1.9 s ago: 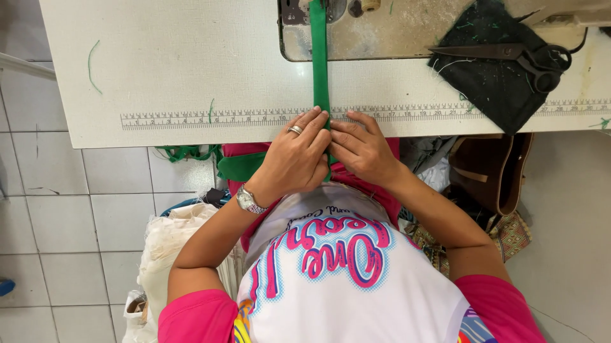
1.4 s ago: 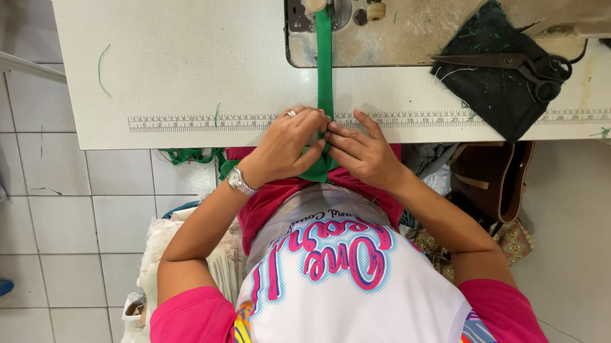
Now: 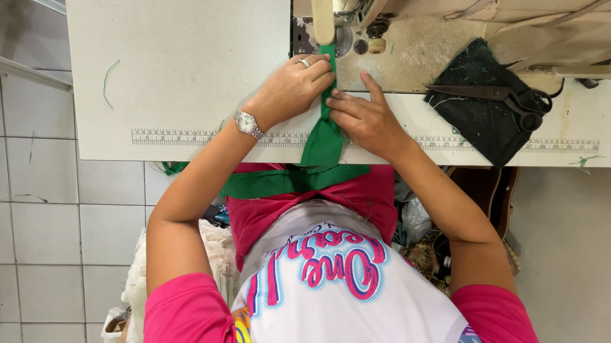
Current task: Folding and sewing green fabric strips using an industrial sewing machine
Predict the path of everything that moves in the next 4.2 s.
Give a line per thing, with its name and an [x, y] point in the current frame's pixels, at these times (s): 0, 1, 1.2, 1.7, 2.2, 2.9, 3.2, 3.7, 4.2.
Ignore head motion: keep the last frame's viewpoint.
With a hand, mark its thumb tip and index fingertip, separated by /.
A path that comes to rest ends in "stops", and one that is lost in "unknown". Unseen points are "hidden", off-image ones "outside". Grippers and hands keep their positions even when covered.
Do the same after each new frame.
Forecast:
green fabric strip: [327, 119] [328, 117] [328, 120] [328, 123] [320, 137] [324, 127] [328, 118] [327, 119] [326, 130]
left hand: [326, 77]/[329, 78] [315, 64]/[328, 62] [314, 63]/[321, 59] [328, 141]/[321, 122] [323, 176]/[313, 153] [316, 171]/[315, 165] [326, 170]/[331, 160] [325, 172]/[326, 157] [318, 109]/[331, 100]
right hand: [335, 111]/[331, 115] [340, 93]/[337, 84] [339, 96]/[336, 85] [358, 88]/[353, 73] [328, 159]/[329, 154] [326, 166]/[326, 164] stops

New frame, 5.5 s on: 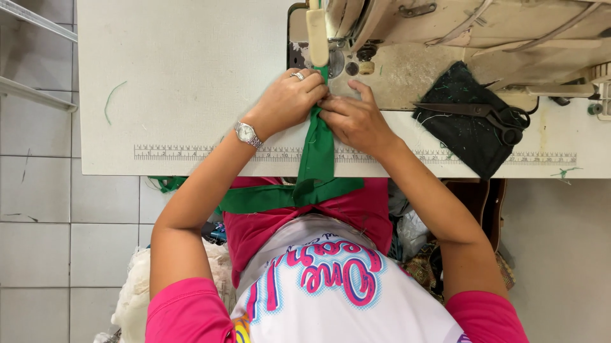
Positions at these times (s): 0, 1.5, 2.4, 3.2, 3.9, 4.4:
green fabric strip: [318, 138] [316, 155] [319, 150] [321, 146] [319, 147] [317, 151]
left hand: [319, 91]/[322, 92] [314, 184]/[304, 164] [318, 148]/[307, 156] [320, 149]/[309, 159] outside/[366, 308] [353, 288]/[378, 271]
right hand: [324, 117]/[320, 116] [326, 148]/[322, 123] stops

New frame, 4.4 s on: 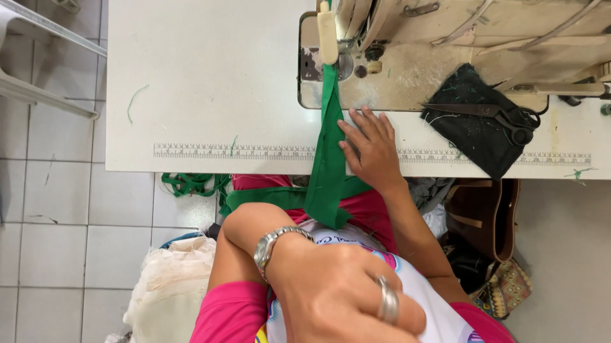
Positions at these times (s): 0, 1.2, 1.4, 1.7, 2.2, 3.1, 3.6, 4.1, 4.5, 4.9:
green fabric strip: [329, 148] [328, 139] [325, 142] [326, 149] [330, 136] [329, 129] [331, 123] [330, 137] [327, 139] [318, 149]
left hand: [368, 262]/[393, 249] [334, 160]/[324, 143] [332, 180]/[321, 164] [334, 184]/[319, 165] [322, 185]/[321, 172] [325, 175]/[331, 166] [330, 162]/[335, 145] [323, 101]/[335, 95] [330, 96]/[336, 91] [332, 95]/[337, 88]
right hand: [341, 142]/[338, 122] [354, 140]/[353, 117] [357, 151]/[356, 138] [336, 162]/[334, 158] [328, 172]/[328, 168] [337, 169]/[336, 170] [335, 171]/[331, 172] [335, 167]/[331, 169] [332, 157]/[330, 157] [332, 144]/[330, 144]

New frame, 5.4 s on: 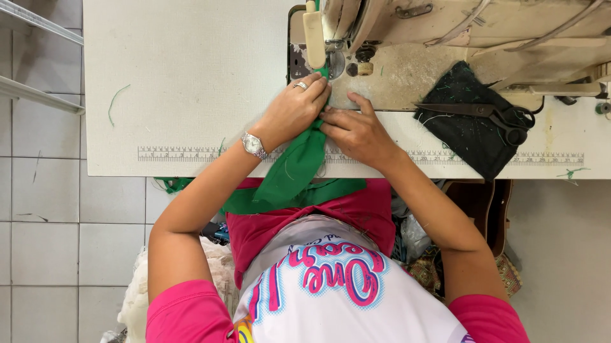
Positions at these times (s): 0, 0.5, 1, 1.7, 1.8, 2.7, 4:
green fabric strip: [305, 148] [309, 142] [313, 144] [310, 151] [310, 151] [319, 107] [325, 103]
black metal scissors: [485, 111] [485, 111] [485, 111] [485, 111] [485, 111] [485, 114] [385, 125]
left hand: [325, 95]/[330, 88] [322, 86]/[326, 81] [321, 108]/[305, 114] [286, 179]/[278, 185] [288, 179]/[283, 177] [323, 116]/[315, 123] [324, 112]/[320, 117]
right hand: [325, 128]/[321, 128] [324, 112]/[321, 110] [332, 121]/[324, 111] [331, 166]/[324, 150] [329, 159]/[323, 156] [434, 111]/[437, 98] [337, 121]/[347, 115]

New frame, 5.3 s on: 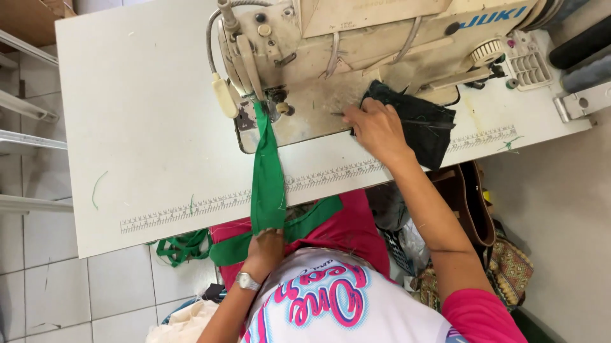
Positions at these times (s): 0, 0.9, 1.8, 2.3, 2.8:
green fabric strip: [267, 171] [274, 165] [269, 180] [269, 183] [267, 186]
left hand: [284, 246]/[281, 246] [269, 182]/[263, 180] [285, 220]/[276, 207] [275, 226]/[266, 209] [271, 229]/[261, 212]
right hand: [347, 118]/[347, 117] [353, 122]/[352, 116] [281, 200]/[277, 193] [283, 203]/[277, 202] [298, 229]/[300, 229]

